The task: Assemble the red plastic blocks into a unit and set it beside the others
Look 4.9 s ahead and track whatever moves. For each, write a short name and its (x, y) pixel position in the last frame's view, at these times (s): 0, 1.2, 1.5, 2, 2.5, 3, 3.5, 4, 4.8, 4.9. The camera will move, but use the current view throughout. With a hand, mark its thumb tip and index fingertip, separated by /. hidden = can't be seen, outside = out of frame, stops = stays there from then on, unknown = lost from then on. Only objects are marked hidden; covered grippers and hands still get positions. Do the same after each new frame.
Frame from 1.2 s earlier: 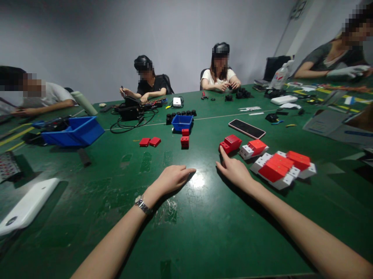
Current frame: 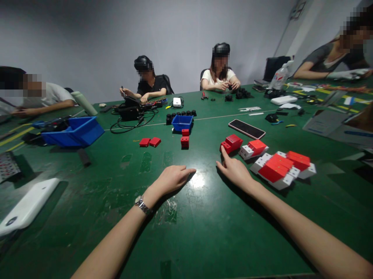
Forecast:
right hand: (218, 162)/(223, 147) (218, 161)/(223, 147) (218, 161)/(223, 145) (217, 166)/(214, 157) (208, 171)/(203, 166) (205, 166)/(198, 159) (196, 152)/(192, 150) (198, 149)/(193, 150) (187, 146)/(188, 143) (187, 147)/(188, 143)

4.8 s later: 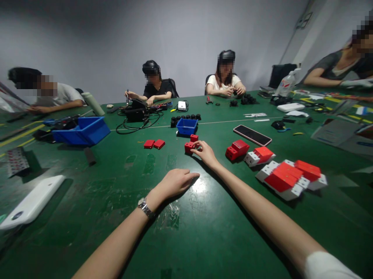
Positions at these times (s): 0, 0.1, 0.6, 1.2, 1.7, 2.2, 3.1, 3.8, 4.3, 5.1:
red U-shaped plastic base: (191, 145) (191, 145) (192, 145) (190, 146) (190, 146) (190, 147) (189, 149) (187, 150) stops
right hand: (191, 150)/(192, 147) (191, 150)/(193, 147) (191, 150)/(194, 148) (192, 150)/(193, 147) (194, 149)/(192, 147) (190, 153)/(190, 150) (194, 149)/(189, 149) (193, 156)/(184, 154) (190, 159)/(181, 158) (191, 152)/(192, 139)

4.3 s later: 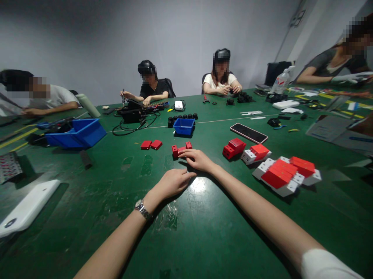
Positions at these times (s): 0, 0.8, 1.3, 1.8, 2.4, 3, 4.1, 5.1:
right hand: (187, 159)/(178, 158) (188, 152)/(189, 139) (189, 153)/(188, 144) (189, 153)/(188, 145) (189, 153)/(187, 145) (189, 153)/(188, 145) (187, 156)/(188, 148) (188, 156)/(188, 148)

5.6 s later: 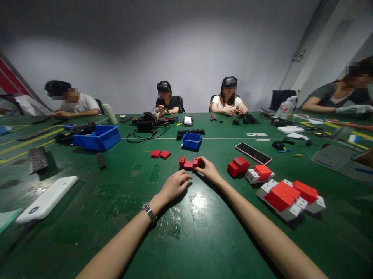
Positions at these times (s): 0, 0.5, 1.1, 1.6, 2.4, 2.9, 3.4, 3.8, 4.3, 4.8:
red U-shaped plastic base: (189, 164) (188, 165) (189, 166) (190, 166) (189, 166) (190, 167) (191, 168) (192, 170) (193, 170) (195, 172)
left hand: (188, 181)/(192, 180) (177, 173)/(179, 162) (177, 174)/(181, 164) (177, 173)/(181, 165) (177, 174)/(180, 163) (177, 174)/(182, 164) (178, 173)/(182, 165) (178, 174)/(183, 166) stops
right hand: (194, 168)/(195, 162) (198, 160)/(196, 159) (202, 157)/(197, 159) stops

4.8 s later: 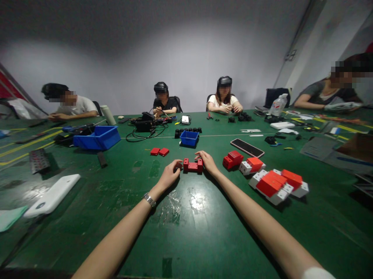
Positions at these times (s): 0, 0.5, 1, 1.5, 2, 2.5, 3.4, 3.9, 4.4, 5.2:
red U-shaped plastic base: (193, 167) (193, 167) (193, 167) (194, 168) (194, 169) (194, 169) (195, 170) (195, 171) (196, 173) (196, 175)
left hand: (179, 170)/(184, 162) (185, 172)/(184, 156) (184, 168)/(185, 158) (183, 167)/(185, 159) (183, 167)/(186, 160) (182, 166)/(186, 164) (180, 172)/(187, 166) (180, 174)/(187, 169) stops

